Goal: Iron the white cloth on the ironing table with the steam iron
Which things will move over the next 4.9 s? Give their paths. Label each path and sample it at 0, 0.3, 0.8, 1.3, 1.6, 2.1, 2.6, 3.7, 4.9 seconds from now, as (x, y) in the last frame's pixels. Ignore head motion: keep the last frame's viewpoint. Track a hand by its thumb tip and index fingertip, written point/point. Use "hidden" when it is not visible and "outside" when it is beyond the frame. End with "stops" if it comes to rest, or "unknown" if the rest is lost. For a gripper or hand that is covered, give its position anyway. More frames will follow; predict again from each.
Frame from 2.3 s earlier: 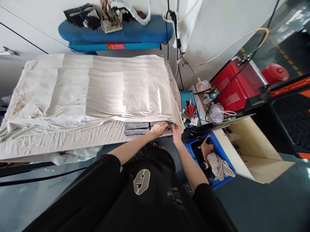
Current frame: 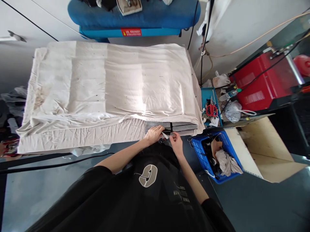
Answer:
grey fabric strip: (164, 133) (164, 135) (163, 134) (163, 135) (163, 135) (162, 134) (161, 132) (125, 134) (119, 134)
left hand: (160, 133)/(163, 131) (160, 134)/(163, 133) (158, 135)/(162, 135) (156, 136)/(160, 137) (156, 136)/(160, 135) (160, 133)/(162, 132) (155, 132)/(157, 130) (115, 135)/(116, 132) (98, 132)/(98, 132)
right hand: (170, 136)/(172, 133) (169, 137)/(169, 132) (171, 135)/(169, 131) (169, 131)/(168, 132) (171, 131)/(170, 132) (162, 136)/(163, 131) (165, 134)/(164, 132) (134, 132)/(135, 128) (133, 137)/(133, 132)

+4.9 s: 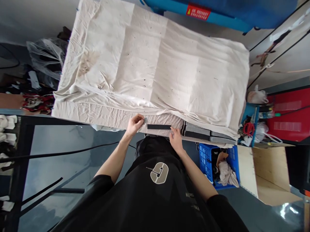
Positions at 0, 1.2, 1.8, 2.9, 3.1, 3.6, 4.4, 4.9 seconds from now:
grey fabric strip: (159, 127) (159, 127) (159, 127) (181, 139) (196, 140) (198, 135) (197, 136) (193, 135)
left hand: (145, 121)/(144, 121) (148, 126)/(148, 127) (148, 125)/(147, 124) (168, 136)/(167, 135) (183, 136)/(183, 133) (187, 132)/(185, 129) (187, 141)/(194, 133) (182, 139)/(190, 132)
right hand: (170, 133)/(169, 127) (170, 127)/(170, 130) (170, 127)/(171, 128) (192, 143)/(193, 143) (208, 143)/(207, 142) (207, 137)/(207, 138) (195, 142)/(199, 133) (193, 141)/(197, 132)

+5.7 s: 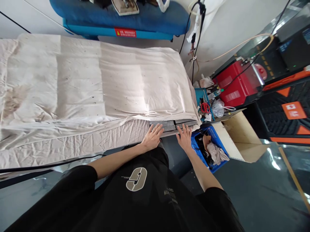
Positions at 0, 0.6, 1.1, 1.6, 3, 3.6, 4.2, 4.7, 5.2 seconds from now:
white cloth: (103, 82) (105, 82) (110, 85) (114, 89) (117, 96) (117, 94) (117, 92) stops
left hand: (158, 138)/(163, 129) (166, 120)/(168, 118) (167, 116)/(167, 116) (160, 120)/(163, 116) (153, 138)/(156, 135) (187, 120)/(188, 114) stops
right hand: (177, 134)/(178, 126) (191, 118)/(190, 115) (192, 116)/(191, 117) (201, 108)/(199, 109) (198, 129)/(196, 128) (192, 114)/(190, 114) (197, 112)/(195, 114) (204, 110)/(203, 112) (194, 112)/(191, 107)

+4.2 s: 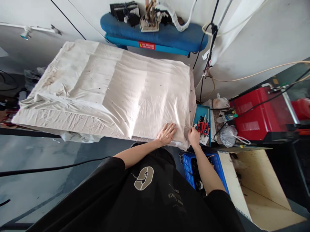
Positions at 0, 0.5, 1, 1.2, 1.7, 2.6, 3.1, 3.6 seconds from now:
left hand: (174, 135)/(177, 129) (174, 136)/(177, 129) (175, 136)/(177, 128) (175, 137)/(177, 128) (172, 135)/(174, 125) (170, 135)/(173, 128) (170, 136)/(173, 128) (162, 129)/(167, 123)
right hand: (190, 130)/(189, 131) (198, 130)/(197, 131) (184, 128)/(183, 122) (177, 129)/(178, 122) (176, 130)/(178, 122) (172, 135)/(173, 128) (178, 135)/(176, 129) (179, 135)/(178, 128)

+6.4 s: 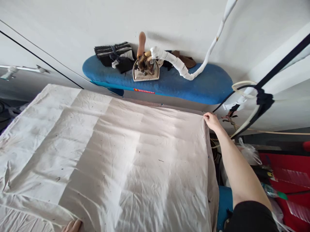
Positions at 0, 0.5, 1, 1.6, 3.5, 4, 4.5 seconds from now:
white cloth: (109, 161) (110, 162) (102, 175) (107, 168) hidden hidden hidden
steam iron with wooden handle: (145, 64) (145, 64) (145, 64) (145, 64) (141, 64) (104, 140) outside
right hand: (204, 116)/(202, 118) (205, 115)/(204, 116) (190, 127)/(187, 124) (172, 154)/(171, 142) (128, 49)/(134, 51) (71, 123)/(85, 125) unknown

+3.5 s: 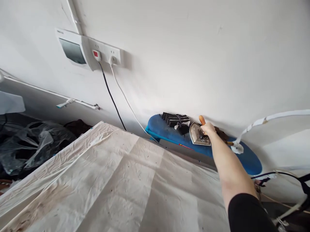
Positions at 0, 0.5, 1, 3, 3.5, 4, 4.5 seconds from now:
steam iron with wooden handle: (201, 133) (228, 216) outside outside outside hidden hidden
right hand: (197, 125)/(199, 126) (213, 198)/(234, 205) unknown

